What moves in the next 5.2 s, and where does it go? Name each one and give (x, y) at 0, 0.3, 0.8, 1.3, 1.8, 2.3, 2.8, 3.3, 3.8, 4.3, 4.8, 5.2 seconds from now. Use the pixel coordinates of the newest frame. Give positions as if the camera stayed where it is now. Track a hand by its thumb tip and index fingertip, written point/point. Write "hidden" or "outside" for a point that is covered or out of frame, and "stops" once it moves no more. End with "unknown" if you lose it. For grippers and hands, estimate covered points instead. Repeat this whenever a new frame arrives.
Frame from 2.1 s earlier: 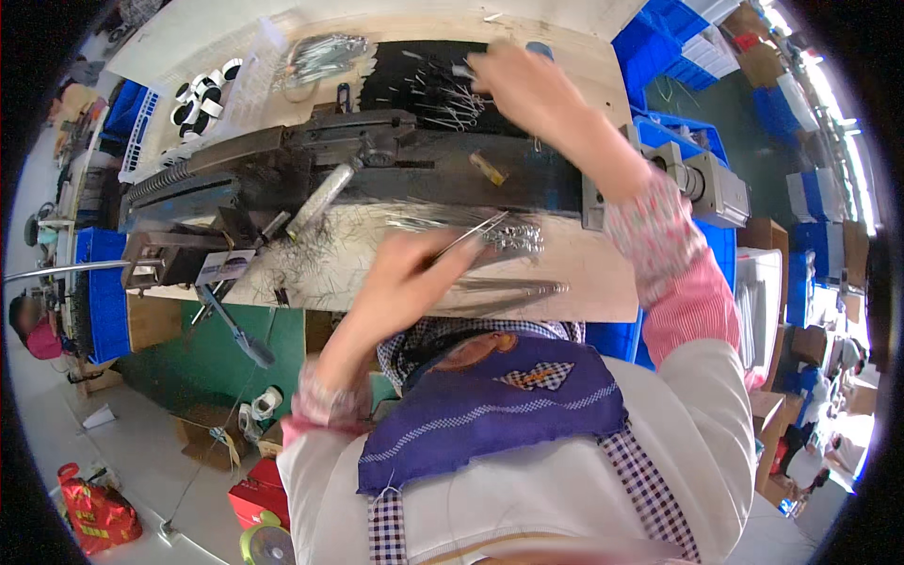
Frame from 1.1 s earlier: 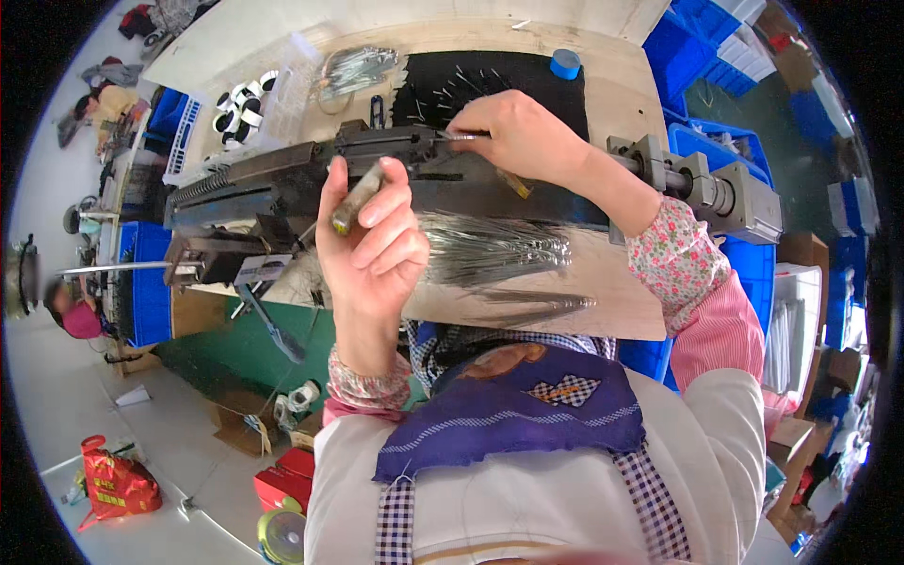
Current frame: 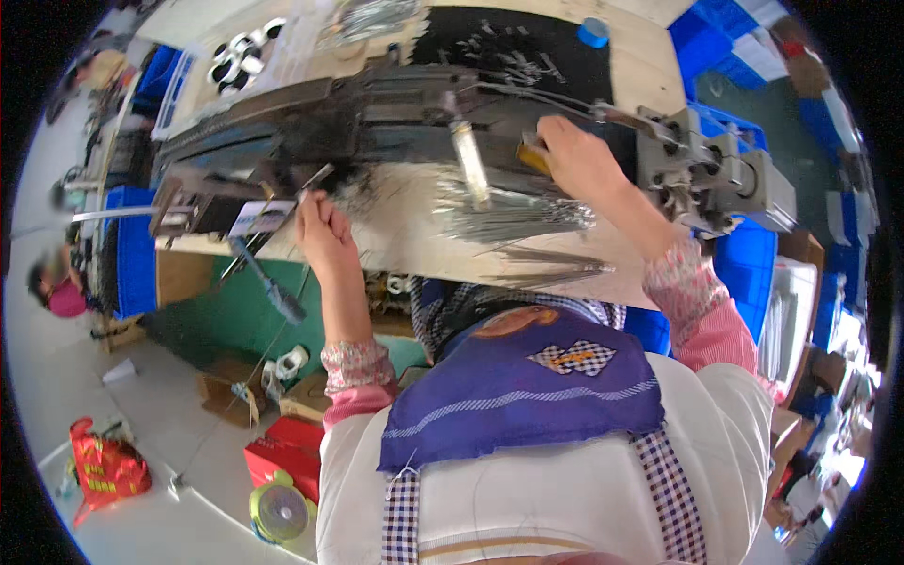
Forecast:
yellow bristle holder: (534, 157) (619, 195) (585, 73) (504, 97) (531, 93) (506, 90) (511, 86) (505, 88) (499, 88) (522, 107) (562, 148) (562, 148)
small flat metal plate: (531, 140) hidden hidden hidden (543, 65) (532, 80) (524, 80) (507, 77) (511, 77) (556, 153) (584, 215) (599, 203)
blue-handled feeder lever: (284, 302) (284, 302) (284, 302) (284, 302) (284, 302) (284, 302) (284, 302) (284, 302) (284, 302) (284, 302) (284, 302) (239, 309)
left hand: (302, 194)/(320, 195) (587, 132)/(593, 159) (555, 99)/(569, 126) (522, 94)/(543, 113) (490, 79)/(560, 89) (440, 99)/(521, 93) (442, 92)/(520, 88) (434, 87)/(517, 80) (420, 91)/(493, 101) (483, 103)/(505, 100) (423, 245)/(383, 208) (253, 300)/(211, 309)
right hand: (549, 145)/(553, 134) (631, 186)/(642, 175) (598, 59)/(584, 41) (529, 88)/(511, 78) (531, 83)/(516, 82) (552, 83)/(543, 71) (548, 87)/(538, 78) (533, 74)/(522, 70) (538, 101)/(532, 73) (572, 172)/(567, 151) (594, 222)/(586, 208) (604, 213)/(593, 199)

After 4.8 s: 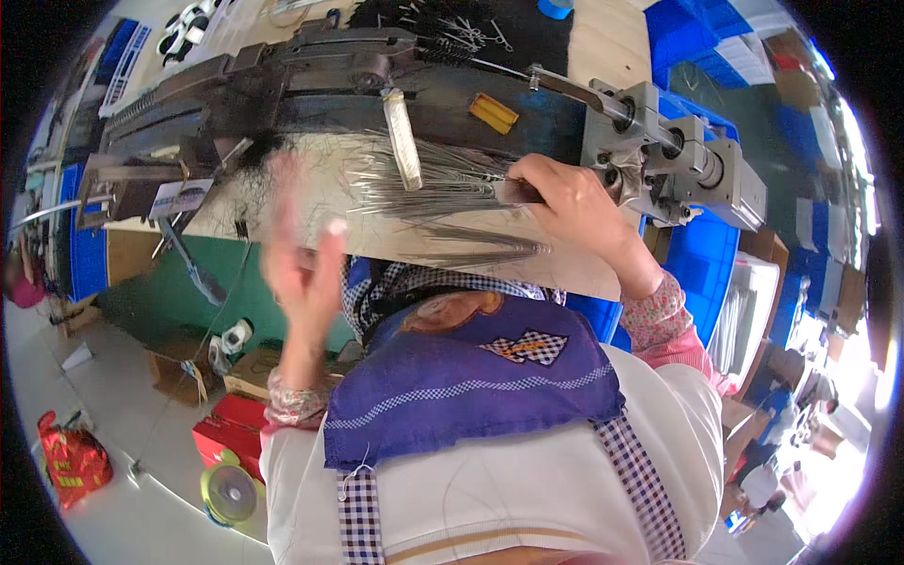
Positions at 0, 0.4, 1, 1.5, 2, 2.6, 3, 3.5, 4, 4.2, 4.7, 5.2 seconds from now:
yellow bristle holder: (493, 113) (493, 113) (493, 113) (493, 113) (493, 113) (493, 113) (493, 113) (497, 103) (582, 160) (608, 156) (445, 55) (429, 56)
small flat metal plate: (517, 191) (535, 178) (583, 87) (485, 83) (454, 55) (417, 27) (404, 50) (494, 81) (484, 59) (479, 49) (464, 17) (457, 22)
pale clamp lever: (403, 140) (403, 140) (403, 140) (287, 103) (270, 131) (270, 131) (371, 133) (349, 134) stops
blue-handled feeder lever: (206, 284) (170, 295) (202, 289) stops
looped brush wire: (480, 64) (480, 64) (484, 63) (452, 52) hidden hidden hidden hidden hidden hidden hidden hidden
looped brush wire: hidden hidden (324, 157) (182, 117) (524, 83) (377, 45) (408, 48) (452, 57) stops
left hand: (331, 225)/(294, 185) (184, 285)/(145, 298) (339, 181)/(356, 184) (215, 132)/(221, 102) (513, 97)/(507, 104) (332, 137)/(396, 155) (413, 146)/(413, 128) (220, 160)/(250, 161) (521, 78)/(520, 113) (462, 60)/(473, 81) (423, 58)/(453, 82) (355, 51)/(459, 52)
right hand: (529, 198)/(521, 182) (540, 189)/(527, 172) (576, 78)/(561, 56) (514, 84)/(494, 63) (519, 52)/(519, 35) (398, 48)/(398, 34) (398, 59)/(398, 51) (505, 92)/(511, 79) (582, 137)/(595, 134) (614, 130)/(626, 126) (456, 41)/(436, 29) (489, 47)/(472, 22)

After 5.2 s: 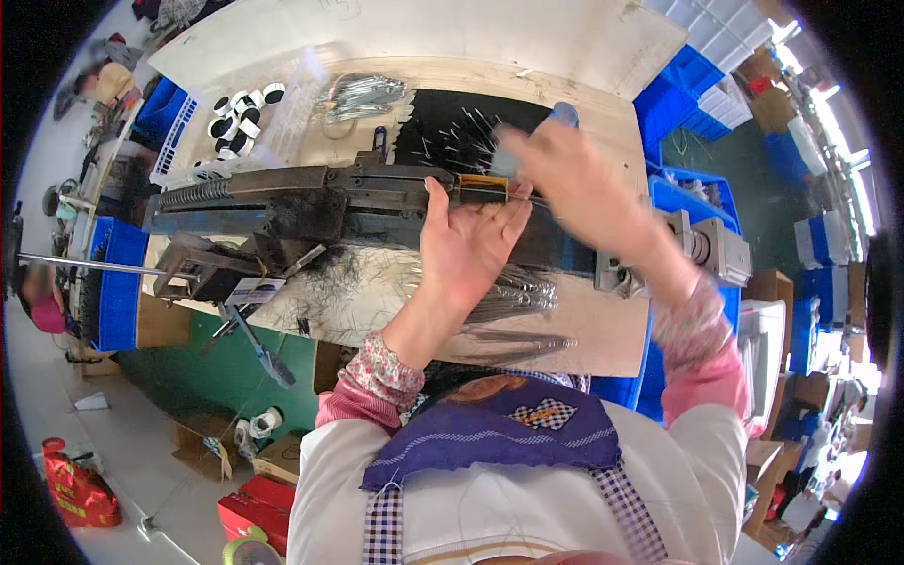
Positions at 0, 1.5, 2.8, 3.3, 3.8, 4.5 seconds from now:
yellow bristle holder: (483, 188) (474, 194) (516, 230) stops
small flat metal plate: (504, 160) hidden hidden hidden (533, 186) (485, 195)
pale clamp lever: (436, 258) (436, 258) (436, 258) (461, 241) (360, 242) (360, 242)
looped brush wire: (503, 192) (503, 192) (503, 192) (524, 196) (507, 176) hidden
looped brush wire: hidden hidden hidden (481, 232) (471, 217) (453, 190)
left hand: (425, 179)/(504, 183) (420, 180)/(481, 180) (374, 309)/(310, 276) (482, 264)/(494, 280) (350, 310)/(374, 316) (436, 227)/(445, 214)
right hand: (529, 182)/(515, 159) (505, 202)/(510, 190) (633, 236)/(632, 228) (567, 193)/(557, 179) (559, 192)/(545, 182) (493, 202)/(487, 186)

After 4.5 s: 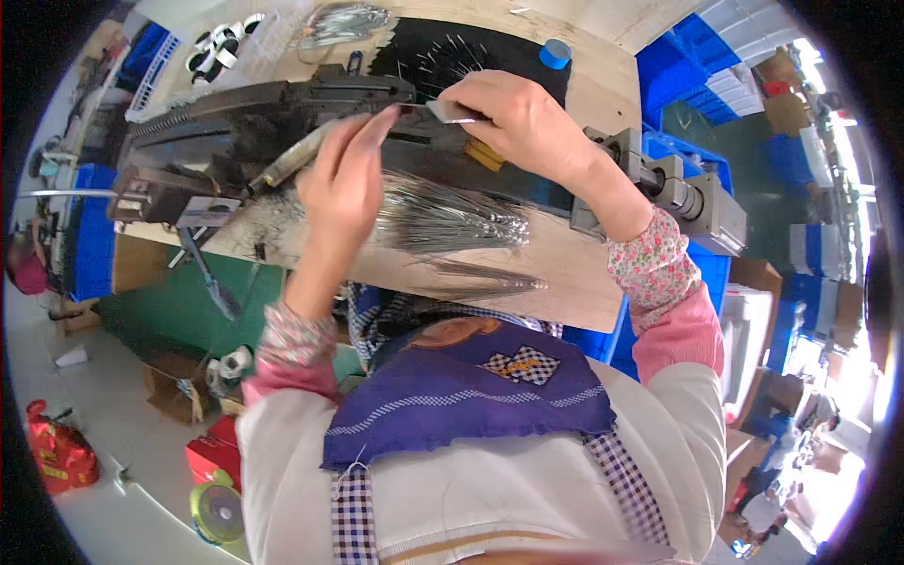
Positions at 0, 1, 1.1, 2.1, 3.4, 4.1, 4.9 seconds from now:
yellow bristle holder: (484, 154) (484, 154) (484, 154) (551, 250) (450, 108) (454, 113) (461, 120)
small flat metal plate: (449, 112) (429, 101) (430, 113) hidden (468, 103) (429, 100) hidden
pale clamp lever: (292, 160) (399, 169) (398, 167) (417, 180) stops
looped brush wire: (414, 105) hidden hidden (490, 116) stops
left hand: (392, 143)/(402, 130) (416, 185)/(413, 190) (413, 191)/(412, 199) (476, 116)/(487, 137) (387, 113)/(468, 109) (382, 101)/(465, 104) (431, 110)/(455, 114)
right hand: (457, 119)/(453, 102) (445, 110)/(439, 97) (452, 114)/(443, 101) (553, 239)/(558, 233) (494, 105)/(481, 95) (455, 112)/(448, 98) (508, 174)/(506, 148)

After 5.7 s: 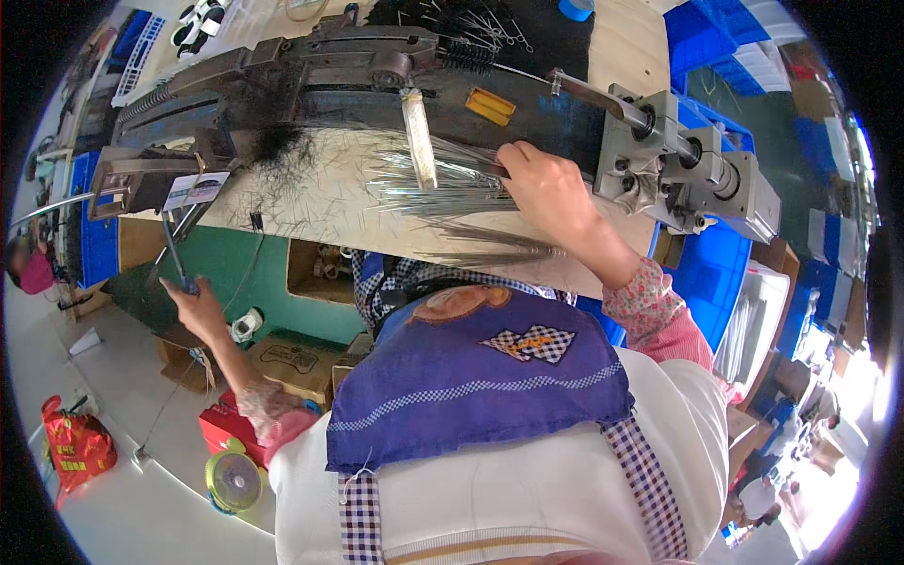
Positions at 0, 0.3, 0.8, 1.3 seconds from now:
small flat metal plate: (500, 167) (529, 180) (559, 142) (506, 149)
blue-handled feeder lever: (188, 284) (222, 279) stops
looped brush wire: hidden hidden (554, 178) (502, 160)
left hand: (198, 277)/(160, 280) (280, 197)/(242, 168) (553, 221)/(573, 202) (474, 197)/(494, 178)
right hand: (512, 178)/(513, 167) (538, 187)/(547, 177) (588, 150)/(589, 118) (479, 190)/(491, 139)

